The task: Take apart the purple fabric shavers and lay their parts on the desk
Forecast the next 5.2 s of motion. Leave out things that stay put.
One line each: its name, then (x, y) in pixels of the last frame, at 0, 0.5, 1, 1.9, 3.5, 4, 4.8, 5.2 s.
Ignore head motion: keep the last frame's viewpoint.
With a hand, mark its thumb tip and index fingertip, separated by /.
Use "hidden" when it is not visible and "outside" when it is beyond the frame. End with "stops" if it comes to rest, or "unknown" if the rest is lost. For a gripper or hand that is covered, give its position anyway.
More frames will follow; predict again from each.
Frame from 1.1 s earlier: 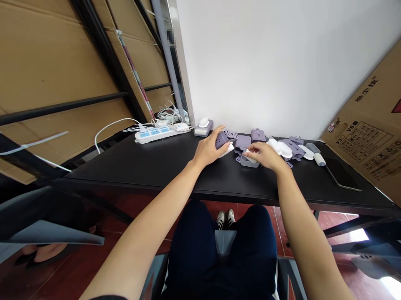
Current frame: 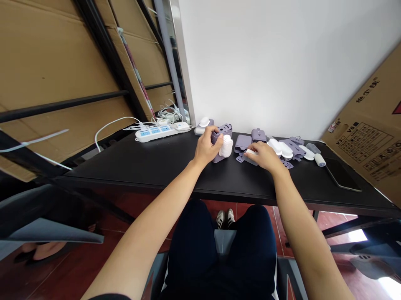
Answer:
purple fabric shaver body: (221, 140) (215, 140) (216, 143) (225, 142) (217, 140) (219, 140) (214, 135) (222, 138)
white roller in clear cap: (251, 157) (254, 158) (258, 160) stops
purple inner sleeve: hidden hidden hidden (241, 144) (244, 143) (243, 143) (270, 135) (282, 140)
metal coil spring: hidden hidden hidden hidden (235, 144) (235, 144) (247, 130) (274, 123)
small purple slotted plate: hidden hidden hidden hidden (231, 145) (233, 145) (237, 129) (268, 111)
white oval brush head: (226, 147) (210, 133) (213, 136) (223, 138) (217, 135) (217, 136) (210, 131) (220, 132)
left hand: (222, 137)/(218, 132) (201, 126)/(199, 128) (202, 127)/(201, 131) (213, 130)/(216, 131) (206, 128)/(211, 132) (208, 127)/(212, 135) (197, 128)/(203, 131) (206, 131)/(211, 132)
right hand: (246, 154)/(248, 153) (238, 145)/(237, 146) (221, 150)/(223, 139) (239, 144)/(239, 136) (246, 138)/(246, 135) (243, 140)/(244, 137) (272, 134)/(274, 129) (287, 137)/(289, 136)

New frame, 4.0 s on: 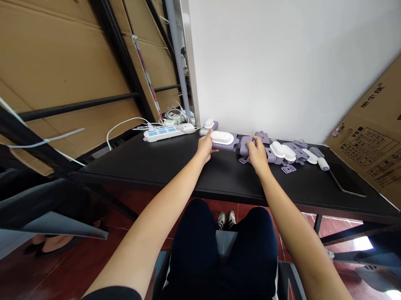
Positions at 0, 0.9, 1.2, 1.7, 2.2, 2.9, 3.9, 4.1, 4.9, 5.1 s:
purple fabric shaver body: (223, 142) (219, 136) (227, 139) (250, 135) (238, 138) (217, 144) stops
purple inner sleeve: (247, 145) (273, 138) (285, 142) (287, 144) (276, 141) (261, 141) (245, 150) (240, 149) stops
metal coil spring: (239, 146) (251, 132) (278, 126) (282, 127) (260, 130) (240, 142) hidden hidden (235, 147) (233, 147)
small purple slotted plate: (236, 147) (241, 131) (272, 114) (278, 116) (250, 123) hidden hidden hidden (230, 145) (228, 144)
white oval brush head: (222, 137) (215, 132) (224, 134) (245, 130) (234, 134) (218, 139) stops
left hand: (213, 129)/(216, 136) (203, 129)/(208, 132) (211, 132)/(215, 133) (233, 133)/(234, 134) unknown
right hand: (247, 142)/(247, 139) (276, 137)/(277, 132) (290, 140)/(293, 139) (293, 142)/(294, 141) (282, 138)/(278, 138) (265, 136)/(262, 137) (241, 149)/(241, 147) (234, 150)/(234, 143) stops

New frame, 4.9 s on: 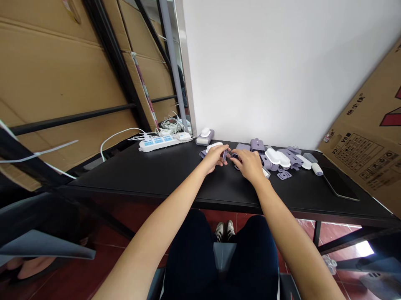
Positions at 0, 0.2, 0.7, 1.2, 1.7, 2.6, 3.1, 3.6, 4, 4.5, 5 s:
purple fabric shaver body: (207, 152) (207, 152) (207, 152) (207, 152) (207, 152) (207, 152) (207, 152) (207, 152) (212, 155) (220, 144) (245, 145)
purple inner sleeve: (236, 157) (236, 156) (268, 157) (270, 157) (252, 148) (235, 142) (246, 148) (256, 154) stops
metal coil spring: (231, 155) (229, 155) (291, 141) (295, 144) (278, 143) (277, 147) (283, 136) hidden hidden hidden hidden
small purple slotted plate: (226, 153) (224, 152) (246, 147) hidden hidden hidden hidden hidden hidden hidden hidden
white oval brush head: (214, 147) (214, 147) (214, 147) (214, 147) (214, 147) (214, 147) (214, 147) (214, 147) (211, 149) (222, 141) (254, 141)
left hand: (228, 145)/(230, 150) (226, 145)/(228, 153) (252, 149)/(249, 146) (261, 147)/(262, 154) (249, 144)/(252, 137) (233, 136)/(235, 132) (249, 151)/(246, 139) (258, 156)/(254, 149) (239, 144)/(238, 142) (226, 149)/(219, 131) (243, 158)/(246, 142)
right hand: (232, 158)/(231, 152) (231, 158)/(230, 153) (295, 139)/(287, 140) (291, 138)/(283, 144) (259, 140)/(257, 145) (256, 143)/(257, 146) (271, 153)/(270, 163) (264, 157)/(268, 164) (271, 153)/(271, 157) (244, 151)/(243, 148) (261, 135)/(242, 138)

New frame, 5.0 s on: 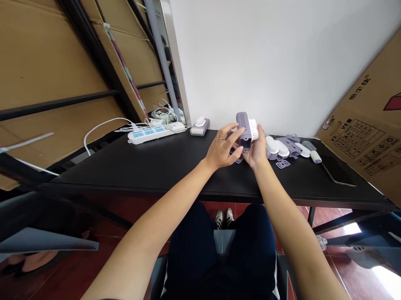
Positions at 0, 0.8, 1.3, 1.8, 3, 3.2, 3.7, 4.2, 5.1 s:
purple fabric shaver body: (245, 131) (242, 139) (233, 133) (239, 137) (221, 138) (221, 143) (225, 149) stops
white oval brush head: (253, 129) (250, 143) (239, 139) hidden (265, 128) (270, 132) (265, 133) (231, 140) (234, 141)
left hand: (241, 147)/(244, 131) (234, 138)/(237, 124) (239, 140)/(229, 124) (246, 149)/(231, 125) (211, 125)/(219, 134) (213, 131)/(215, 135) (216, 140)/(217, 139) unknown
right hand: (260, 123)/(239, 126) (246, 132)/(239, 137) (243, 127)/(234, 141) (244, 127)/(230, 135) (260, 133)/(268, 123) (268, 135)/(275, 129) (261, 136)/(267, 133) (232, 140)/(238, 138) (221, 155)/(221, 145)

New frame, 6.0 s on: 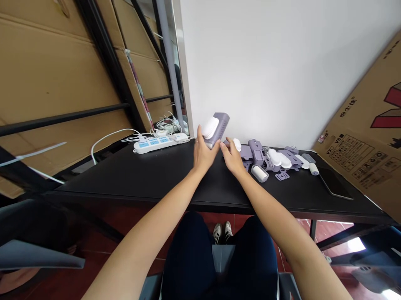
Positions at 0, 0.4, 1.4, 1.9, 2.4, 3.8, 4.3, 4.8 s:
purple fabric shaver body: (216, 130) (233, 136) (232, 153) (234, 152) (219, 139) (219, 154) stops
white roller in clear cap: (209, 145) (232, 154) hidden hidden (228, 131) (229, 151) (228, 154) (233, 156)
left hand: (218, 143)/(200, 126) (216, 144)/(214, 133) (232, 164)/(230, 142) (232, 163)/(231, 145) (221, 149)/(211, 134) (223, 151)/(225, 143) (226, 157)/(225, 146) (231, 162)/(229, 151)
right hand: (222, 143)/(224, 138) (231, 144)/(231, 137) (239, 140)/(239, 142) (241, 140)/(240, 142) (232, 154)/(235, 149) (229, 153)/(223, 145) (227, 157)/(223, 149) (230, 159)/(226, 152)

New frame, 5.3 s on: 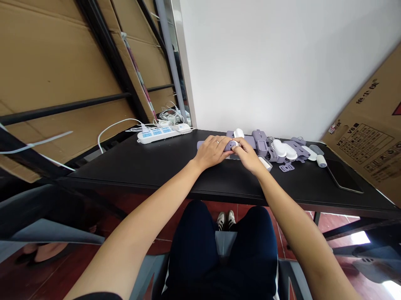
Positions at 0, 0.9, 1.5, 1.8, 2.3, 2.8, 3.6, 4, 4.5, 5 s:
purple fabric shaver body: (221, 146) (208, 134) (210, 135) (212, 135) (210, 136) (222, 136) (212, 135) (207, 132) stops
white roller in clear cap: (234, 145) (231, 157) (228, 150) (228, 152) (230, 153) stops
purple inner sleeve: hidden hidden hidden hidden hidden (238, 139) (229, 148) (231, 144) (240, 140) (244, 139)
left hand: (234, 152)/(231, 141) (204, 127)/(202, 122) (206, 126)/(204, 123) (207, 127)/(206, 123) (191, 119)/(195, 128) (206, 126)/(207, 130) (195, 123)/(201, 128) (191, 124)/(198, 127) stops
right hand: (233, 147)/(228, 143) (227, 162)/(229, 156) (227, 146)/(230, 143) (230, 144)/(231, 143) (217, 150)/(220, 137) (235, 137)/(236, 130) (229, 148)/(228, 137) (232, 142)/(233, 136) (241, 138)/(241, 134) (246, 135)/(247, 130)

